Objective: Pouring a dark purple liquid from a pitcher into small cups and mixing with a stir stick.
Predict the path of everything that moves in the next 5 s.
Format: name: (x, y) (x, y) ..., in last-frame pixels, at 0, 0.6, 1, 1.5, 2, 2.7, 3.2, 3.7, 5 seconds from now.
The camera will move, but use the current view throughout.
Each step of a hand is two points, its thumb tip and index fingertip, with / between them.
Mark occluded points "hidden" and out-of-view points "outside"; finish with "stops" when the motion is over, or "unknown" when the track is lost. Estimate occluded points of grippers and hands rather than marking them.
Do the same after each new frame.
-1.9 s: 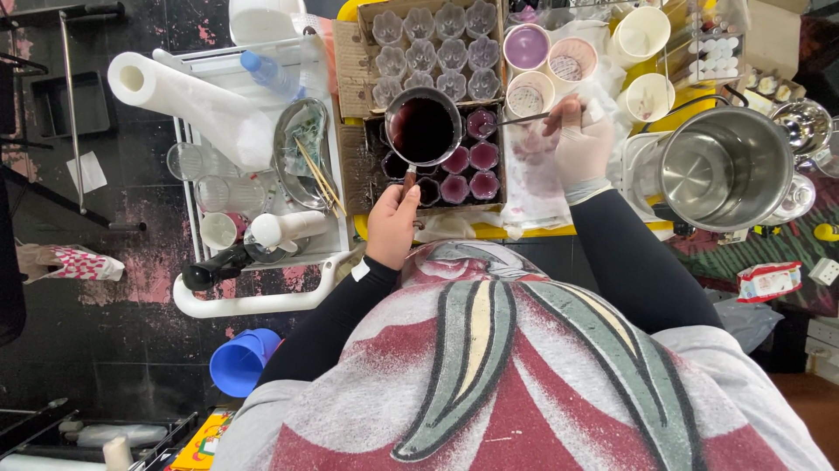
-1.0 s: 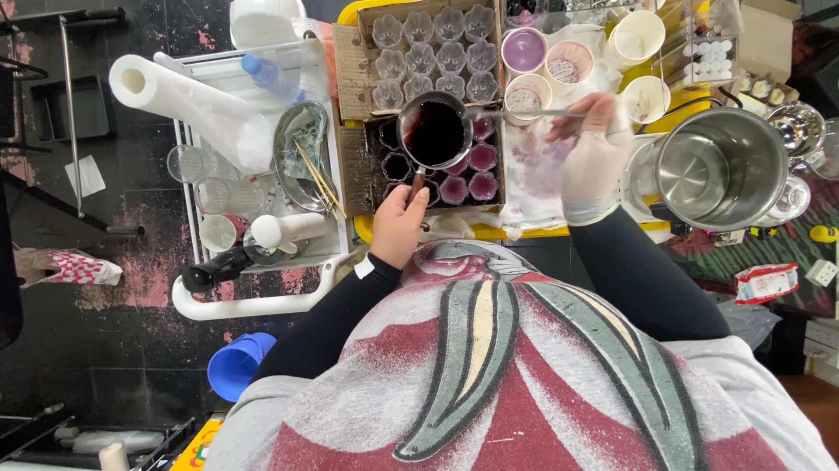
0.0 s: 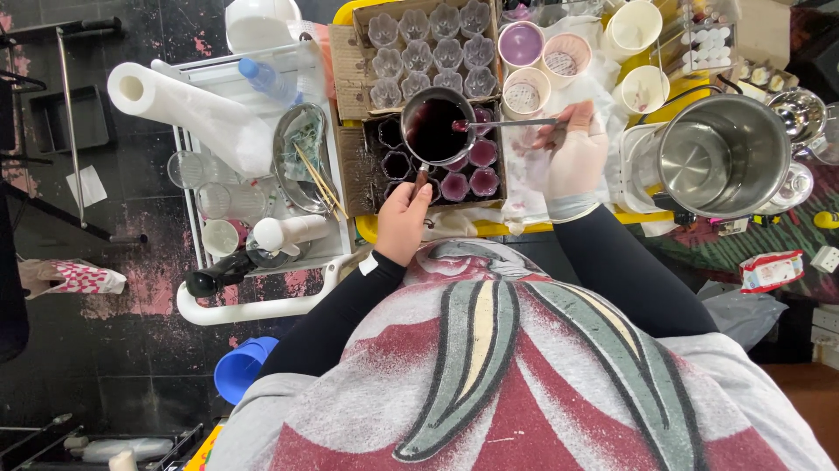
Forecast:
small steel pitcher with wooden handle: (438, 126) (420, 125) (418, 127) (416, 127) (416, 128) (417, 130) (418, 130) (418, 130) (434, 133)
long thin metal stirring spoon: (511, 123) (530, 122) (533, 116) (522, 115) (517, 115) (495, 117) (496, 119) (497, 127) (539, 105)
right hand: (591, 103)/(563, 119) (596, 112)/(571, 125) (597, 99)/(575, 112) (554, 104)/(550, 113) (551, 94)/(542, 108) (489, 113)/(501, 106) (494, 114)/(505, 109) (493, 128)/(504, 118) (621, 91)/(593, 104)

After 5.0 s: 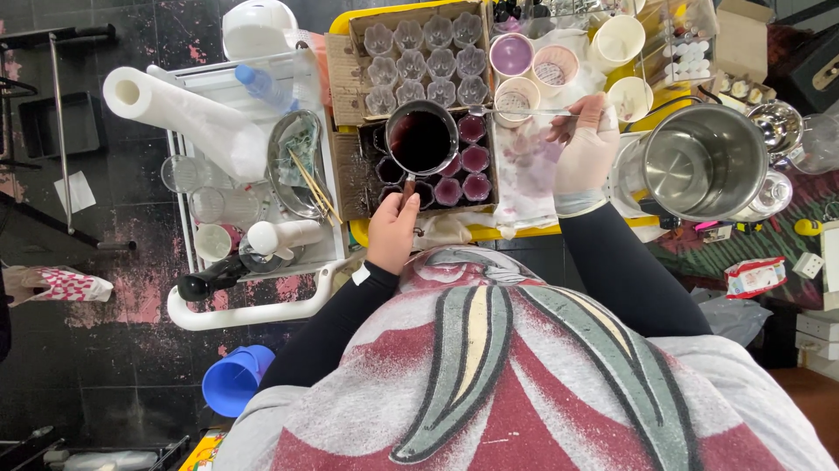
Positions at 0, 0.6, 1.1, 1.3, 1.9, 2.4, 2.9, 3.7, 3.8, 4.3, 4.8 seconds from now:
small steel pitcher with wooden handle: (422, 139) (428, 142) (431, 142) (429, 133) (439, 94) (443, 48) (438, 35) stops
long thin metal stirring spoon: (524, 111) (474, 147) (468, 140) (470, 143) (492, 82) (500, 51) (493, 42) (499, 38) (499, 39) (501, 42) (504, 44)
left hand: (415, 198)/(415, 215) (419, 205)/(422, 216) (424, 205)/(429, 217) (423, 197)/(427, 210) (429, 157)/(431, 171) (428, 108)/(429, 121) (425, 96)/(422, 110) stops
right hand: (602, 98)/(576, 111) (501, 150)/(499, 156) (507, 149)/(501, 151) (491, 159)/(495, 154) (537, 88)/(524, 92) (533, 59)/(520, 61) (526, 51)/(514, 50) (536, 45)/(521, 38) (537, 45)/(522, 39) (534, 54)/(521, 43) (538, 55)/(526, 45)

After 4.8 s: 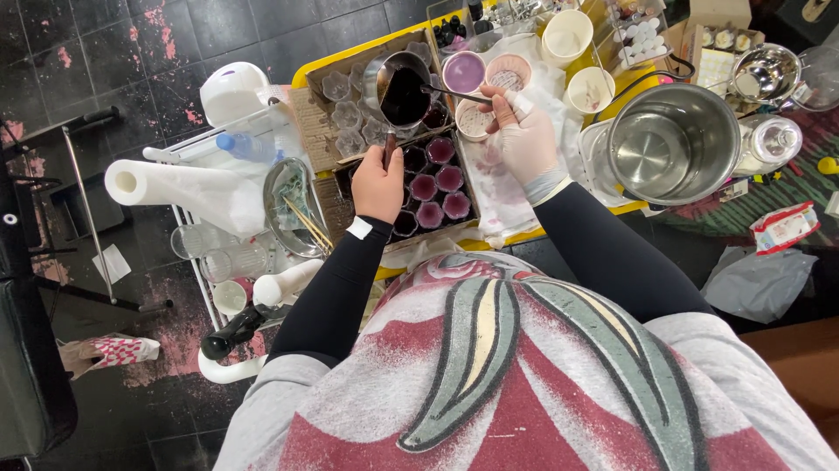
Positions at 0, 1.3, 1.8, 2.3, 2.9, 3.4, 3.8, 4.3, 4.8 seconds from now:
small steel pitcher with wooden handle: (399, 90) (399, 90) (398, 81) (373, 94) (366, 101) stops
long thin metal stirring spoon: (459, 94) (459, 95) (456, 81) (426, 93) (419, 101) stops
left hand: (398, 150)/(391, 164) (399, 151)/(391, 164) (393, 142)/(393, 158) (375, 155)/(376, 167) (372, 160)/(369, 164) stops
right hand: (494, 99)/(482, 90) (494, 101)/(481, 92) (504, 85)/(489, 77) (465, 98)/(450, 90) (456, 107)/(443, 98) (462, 110)/(449, 101) (465, 111)/(451, 101) (460, 113)/(449, 100) (458, 115)/(449, 97)

